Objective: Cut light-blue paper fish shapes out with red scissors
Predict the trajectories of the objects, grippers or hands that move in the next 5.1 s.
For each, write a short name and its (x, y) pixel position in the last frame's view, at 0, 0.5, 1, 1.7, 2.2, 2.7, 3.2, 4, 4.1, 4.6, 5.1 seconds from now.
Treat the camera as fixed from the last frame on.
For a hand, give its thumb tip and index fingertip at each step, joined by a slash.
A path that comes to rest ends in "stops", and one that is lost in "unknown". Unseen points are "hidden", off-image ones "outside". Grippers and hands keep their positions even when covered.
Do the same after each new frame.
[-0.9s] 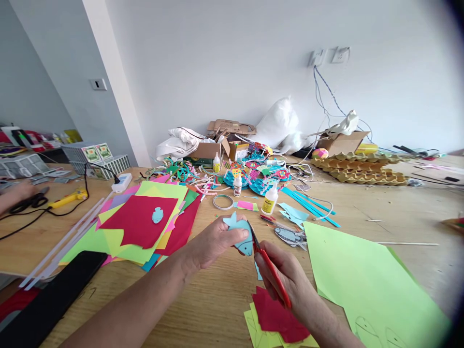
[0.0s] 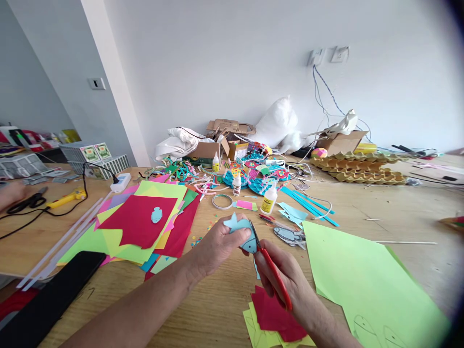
red-handled scissors: (270, 266) (268, 263) (267, 264) (253, 270) (249, 270) (276, 238) (273, 242) (273, 249) (273, 248) (295, 229) (293, 237)
light-blue paper fish cutout: (244, 235) (242, 234) (242, 235) (186, 198) (153, 216) stops
light-blue paper triangle with fish drawing: (257, 270) (257, 270) (257, 270) (257, 270) (257, 270) (257, 270) (257, 270) (271, 271) (271, 274) (273, 225) (282, 228)
left hand: (253, 231)/(249, 237) (251, 232)/(243, 235) (252, 233)/(247, 235) (188, 200)/(191, 198) (151, 219)/(156, 210) (241, 264)/(247, 257) (262, 275)/(262, 260) (261, 273)/(259, 260) (258, 268)/(258, 259) (262, 229)/(254, 224) (265, 235)/(260, 241)
right hand: (250, 247)/(261, 270) (248, 250)/(261, 270) (250, 250)/(262, 271) (239, 259)/(253, 276) (236, 262)/(251, 278) (267, 245)/(275, 242) (276, 252)/(273, 246) (270, 254)/(272, 252) (276, 257)/(274, 253) (276, 225)/(283, 228) (272, 233)/(280, 234)

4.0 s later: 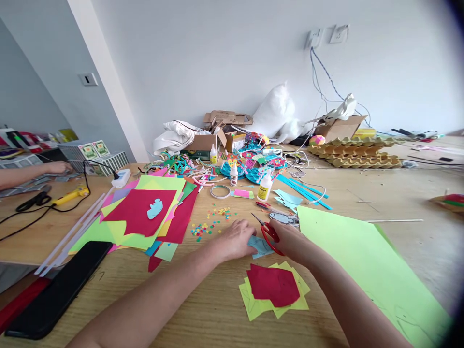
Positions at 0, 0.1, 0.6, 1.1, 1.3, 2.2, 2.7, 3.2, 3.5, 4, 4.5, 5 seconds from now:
red-handled scissors: (268, 232) (268, 231) (285, 211) (282, 217) (275, 226) (265, 239) stops
light-blue paper triangle with fish drawing: (260, 246) (261, 248) (252, 199) (257, 199) (234, 180) (225, 179) (222, 179) (219, 180) (219, 181) (214, 181) (212, 182) (209, 184)
left hand: (256, 254)/(255, 242) (254, 249)/(254, 242) (254, 212)/(248, 209) (257, 217)/(253, 223) (241, 198)/(235, 206) (243, 199)/(244, 203) (242, 200)/(243, 203) (241, 199)/(244, 203) (240, 200)/(243, 205) (243, 199)/(247, 205) (241, 199)/(244, 206) (242, 201)/(244, 208)
right hand: (265, 237)/(267, 235) (271, 239)/(269, 236) (268, 208)/(274, 210) (263, 215)/(271, 216) (263, 215)/(270, 233) (244, 229)/(260, 245) (246, 228)/(259, 245) (247, 227)/(261, 246) (247, 228)/(260, 246) stops

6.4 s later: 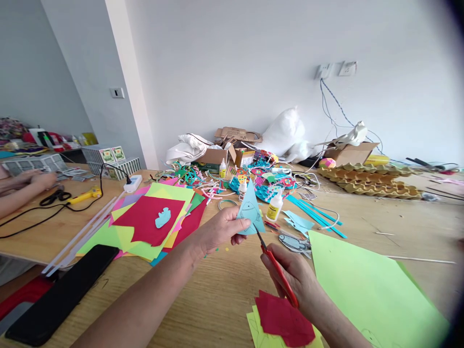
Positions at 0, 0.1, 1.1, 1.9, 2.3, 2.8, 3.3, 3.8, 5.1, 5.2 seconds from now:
red-handled scissors: (275, 264) (275, 264) (274, 266) (278, 272) (278, 272) (280, 272) stops
light-blue paper triangle with fish drawing: (250, 212) (250, 212) (247, 214) (257, 225) stops
left hand: (256, 222)/(249, 229) (255, 220)/(249, 229) (254, 218)/(250, 222) (267, 226)/(256, 236) (268, 227)/(257, 239) (269, 227)/(260, 240) (268, 227)/(257, 239) (271, 227)/(259, 240) (265, 226)/(254, 236) (265, 226)/(253, 235)
right hand: (258, 252)/(274, 272) (258, 252)/(273, 273) (256, 253)/(267, 275) (265, 249)/(269, 279) (265, 249)/(265, 273) (266, 251)/(269, 278) (267, 250)/(271, 275) (268, 247)/(265, 271) (265, 249)/(271, 272) (264, 249)/(269, 271)

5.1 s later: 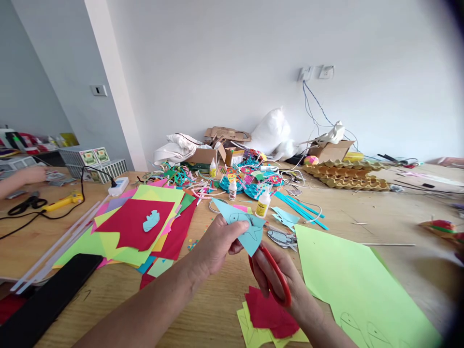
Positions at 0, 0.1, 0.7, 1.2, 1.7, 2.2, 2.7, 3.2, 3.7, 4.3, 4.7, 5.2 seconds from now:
light-blue paper triangle with fish drawing: (244, 225) (244, 226) (244, 226) (242, 229) (251, 226) (265, 228) (254, 234) (254, 237) (253, 238) stops
left hand: (251, 223)/(240, 234) (251, 224)/(240, 233) (252, 224)/(238, 234) (243, 212)/(236, 218) (246, 214)/(235, 212) (249, 230)/(249, 222) (252, 221)/(246, 231) (252, 224)/(246, 233) (252, 225)/(245, 235) (253, 226)/(246, 236) (252, 227)/(244, 237) (252, 229)/(240, 237)
right hand: (251, 246)/(258, 268) (251, 246)/(256, 267) (251, 247)/(256, 269) (250, 246)/(255, 267) (257, 247)/(260, 270) (263, 239)/(266, 270) (255, 247)/(259, 275) (253, 247)/(257, 275) (252, 248)/(257, 272) (253, 250)/(255, 271) (252, 249)/(254, 270) (251, 249)/(260, 277)

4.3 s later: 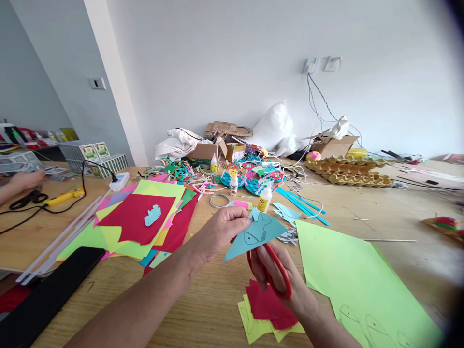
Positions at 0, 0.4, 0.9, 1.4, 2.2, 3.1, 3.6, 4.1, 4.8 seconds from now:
red-handled scissors: (268, 267) (268, 267) (268, 268) (267, 269) (264, 240) (290, 232) (268, 249) (266, 257) (268, 261)
light-blue paper triangle with fish drawing: (256, 233) (255, 234) (254, 236) (251, 237) (241, 269) (255, 230) (228, 211) (233, 216) (244, 220)
left hand: (255, 221)/(248, 231) (255, 222)/(246, 232) (254, 224)/(242, 232) (252, 225)/(242, 231) (244, 258)/(241, 254) (264, 225)/(260, 232) (240, 213)/(234, 213) (248, 217)/(241, 222) (257, 213)/(257, 217)
right hand: (255, 244)/(256, 265) (254, 243)/(256, 264) (254, 243)/(262, 271) (249, 247)/(257, 268) (248, 244)/(255, 241) (269, 227)/(277, 229) (254, 235)/(264, 259) (250, 241)/(261, 264) (252, 238)/(260, 263)

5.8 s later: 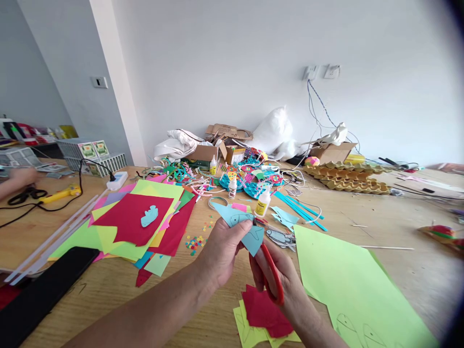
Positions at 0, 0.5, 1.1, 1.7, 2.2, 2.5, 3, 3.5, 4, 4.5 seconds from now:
light-blue paper triangle with fish drawing: (244, 226) (241, 223) (235, 218) (229, 218) (228, 218) (229, 218) (229, 218) (228, 219) (234, 222) (244, 232)
left hand: (258, 221)/(253, 224) (256, 219)/(253, 227) (251, 219)/(244, 226) (243, 224)/(245, 231) (243, 224)/(246, 228) (245, 223)/(247, 228) (244, 223)/(244, 225) (246, 217)/(232, 221) (251, 214)/(237, 219) (252, 223)/(245, 220)
right hand: (251, 242)/(259, 267) (253, 241)/(261, 267) (253, 244)/(261, 270) (245, 251)/(259, 273) (244, 250)/(258, 271) (245, 252)/(257, 272) (245, 249)/(258, 273) (243, 249)/(255, 271) (246, 249)/(254, 279) (251, 246)/(255, 277)

